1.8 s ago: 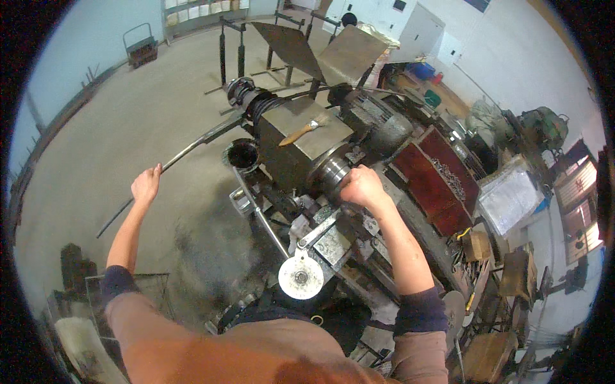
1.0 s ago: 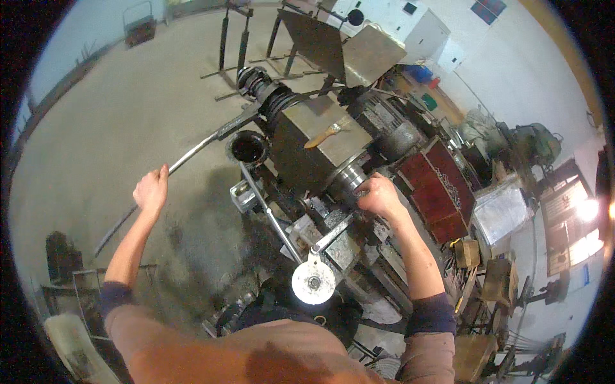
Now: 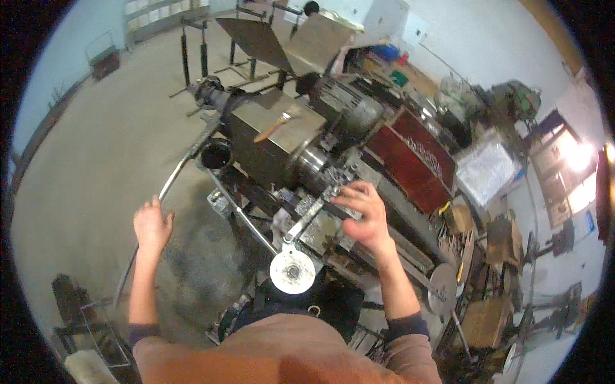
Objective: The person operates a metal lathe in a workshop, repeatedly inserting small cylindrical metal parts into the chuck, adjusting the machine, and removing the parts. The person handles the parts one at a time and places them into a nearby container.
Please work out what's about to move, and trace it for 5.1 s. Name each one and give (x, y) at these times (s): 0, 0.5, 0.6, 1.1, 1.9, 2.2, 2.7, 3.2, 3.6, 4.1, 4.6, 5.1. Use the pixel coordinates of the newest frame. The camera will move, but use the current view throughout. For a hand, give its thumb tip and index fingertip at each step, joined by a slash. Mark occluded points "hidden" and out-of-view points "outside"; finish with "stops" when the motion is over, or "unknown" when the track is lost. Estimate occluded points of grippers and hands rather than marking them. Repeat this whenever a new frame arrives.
long curved metal clamping lever: (171, 180) (190, 172) stops
small cylindrical metal part: (336, 193) (371, 254) (372, 255) (370, 259) (369, 264) (364, 269) (370, 267) (369, 268) (407, 237) hidden hidden hidden
left hand: (171, 209)/(160, 200) (368, 250)/(370, 247) (367, 253)/(370, 249) (365, 262)/(370, 256) (369, 264)/(372, 261) (368, 262)/(372, 262) (368, 264)/(372, 263) (366, 270)/(369, 264) (329, 250)/(331, 246) (388, 266)/(390, 261) (471, 365)/(486, 354) (450, 364)/(459, 361)
right hand: (347, 222)/(336, 201) (375, 290)/(363, 260) (377, 292)/(363, 262) (375, 290)/(362, 265) (361, 287)/(361, 270) (363, 290)/(359, 274) (372, 294)/(363, 274) (374, 295)/(364, 275) (410, 247)/(405, 235) (415, 213)/(417, 193) (414, 266)/(411, 246) (406, 269)/(406, 250)

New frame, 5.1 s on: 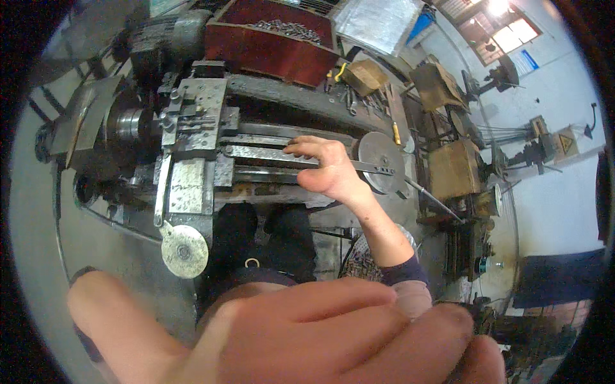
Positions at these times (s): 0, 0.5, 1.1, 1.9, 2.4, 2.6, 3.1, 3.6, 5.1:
long curved metal clamping lever: (58, 211) (58, 211) (58, 211) (58, 211) (58, 211) (58, 211) (58, 211) (58, 211) (46, 265)
left hand: (396, 368)/(412, 360) (400, 370)/(404, 373) (425, 342)/(420, 361) (133, 197)/(129, 182) (125, 199)/(123, 188) (121, 198)/(118, 189) (124, 201)/(118, 192) (132, 192)/(128, 174) (67, 265)/(55, 256)
right hand: (307, 172)/(292, 149) (315, 178)/(301, 156) (331, 189)/(317, 169) (380, 221)/(377, 210) (399, 256)/(399, 251) (381, 260)/(383, 257) (372, 265)/(376, 261) (369, 245)/(368, 228) (176, 129)/(172, 121)

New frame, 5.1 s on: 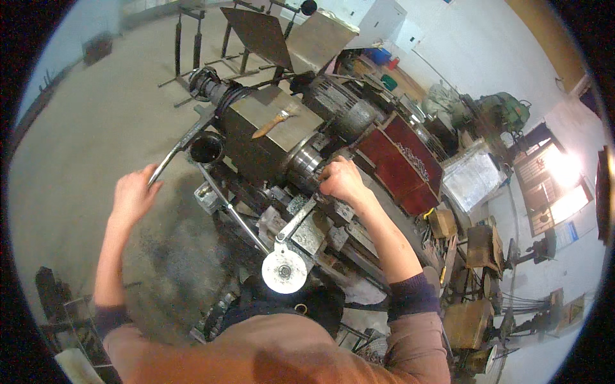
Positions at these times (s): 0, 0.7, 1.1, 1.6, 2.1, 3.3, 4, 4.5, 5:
long curved metal clamping lever: (161, 167) (151, 178) (127, 145) (137, 148) stops
feed lever with bright disc: (231, 208) (231, 208) (231, 208) (231, 208) (231, 208) (238, 224) (241, 223) (224, 209) (202, 251)
feed lever with gray disc: (444, 335) (444, 335) (444, 335) (444, 335) (444, 335) (419, 348) (414, 350) (427, 339) (421, 345)
left hand: (159, 185)/(154, 166) (134, 213)/(133, 207) (102, 161)/(103, 161) (159, 161)/(159, 155) (191, 187)/(189, 182) (212, 176)/(210, 175) (215, 174)/(212, 172) (197, 166)/(196, 171) (155, 224)/(152, 225)
right hand: (328, 187)/(325, 179) (323, 182)/(319, 173) (328, 187)/(326, 178) (325, 191)/(322, 176) (415, 298)/(420, 288) (407, 366)/(411, 366) (403, 366)/(403, 371) (424, 348)/(428, 352) (416, 359)/(418, 363)

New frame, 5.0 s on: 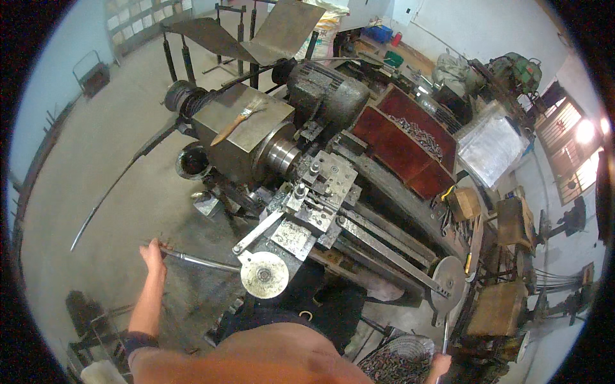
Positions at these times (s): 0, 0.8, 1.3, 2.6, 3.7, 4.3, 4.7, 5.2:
long curved metal clamping lever: (123, 174) (123, 174) (123, 174) (123, 174) (123, 174) (123, 174) (148, 183) (149, 190)
feed lever with gray disc: (445, 341) (436, 344) (457, 331) (458, 345) (458, 345) (458, 345) (458, 345) hidden
lathe tool carriage: (322, 190) (321, 188) (320, 192) (316, 204) stops
small cylindrical metal part: (297, 165) (297, 165) (297, 165) (297, 165) (299, 165) (300, 194) (302, 163) hidden
left hand: (155, 237)/(154, 238) (156, 231)/(152, 229) (154, 246)/(155, 252) (200, 205)/(196, 198) (197, 175)/(204, 180) (292, 201)/(289, 211) (134, 186)/(136, 173) (133, 224)/(130, 218)
right hand: (440, 355)/(441, 360) (426, 355)/(427, 364) (457, 340)/(462, 342) (429, 244)/(430, 229) (308, 194)/(296, 175) (303, 224)/(294, 211) (304, 170)/(303, 166) (300, 169)/(306, 164)

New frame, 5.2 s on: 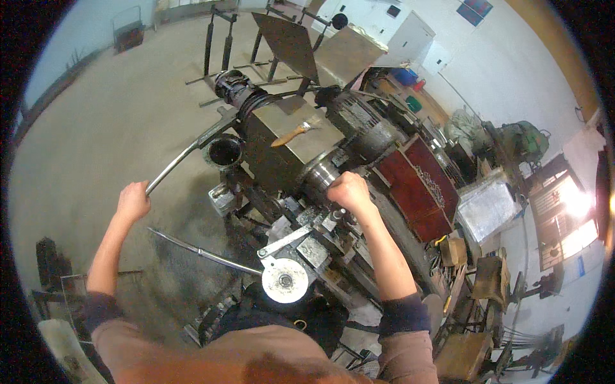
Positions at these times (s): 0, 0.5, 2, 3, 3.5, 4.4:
long curved metal clamping lever: (169, 168) (155, 129) (147, 141) stops
feed lever with bright disc: (204, 253) (204, 253) (207, 257) (216, 243) (258, 223) (267, 229)
lathe tool carriage: (338, 226) hidden (346, 218) (356, 217) (358, 209) (361, 209)
left hand: (146, 198)/(143, 191) (124, 137)/(124, 137) (165, 219)/(160, 218) (161, 194)/(160, 189) (218, 172)/(211, 168) (221, 168)/(213, 161)
right hand: (332, 193)/(337, 189) (338, 196)/(343, 193) (416, 372)/(419, 375) (406, 377)/(406, 381) (417, 375)/(418, 380) (427, 366)/(432, 369)

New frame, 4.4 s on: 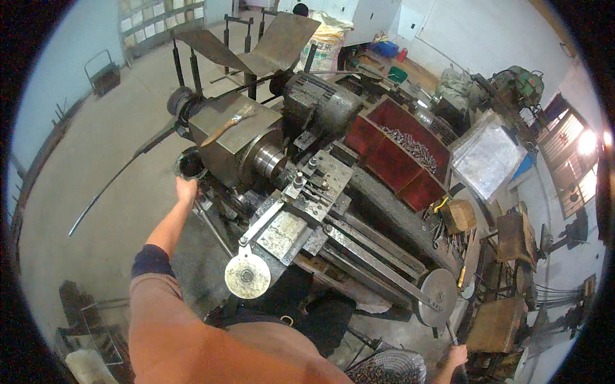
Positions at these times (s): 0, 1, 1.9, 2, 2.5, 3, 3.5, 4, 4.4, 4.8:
long curved metal clamping lever: (123, 170) (123, 170) (134, 177) (148, 188) (165, 162) stops
feed lever with bright disc: (209, 223) (178, 203) (178, 203) (178, 203) (178, 203) (178, 203) (178, 203) (178, 203) hidden hidden
small cylindrical metal part: hidden hidden hidden hidden (298, 239) (326, 274) (334, 267) hidden hidden hidden
left hand: (195, 179)/(188, 174) (209, 210)/(204, 206) (123, 190)/(118, 198) (134, 203)/(126, 212) (217, 223)/(220, 210) (316, 279)/(327, 271) (316, 273)/(324, 266) (243, 228)/(246, 221) (224, 213)/(224, 207) (221, 207)/(219, 199)
right hand: (454, 348)/(459, 350) (418, 341)/(424, 336) (282, 182)/(289, 175) (284, 182)/(291, 174) (298, 274)/(296, 245) (319, 304)/(320, 281) (332, 293)/(331, 274) (419, 184)/(425, 168) (434, 339)/(438, 331) (377, 369)/(381, 367)

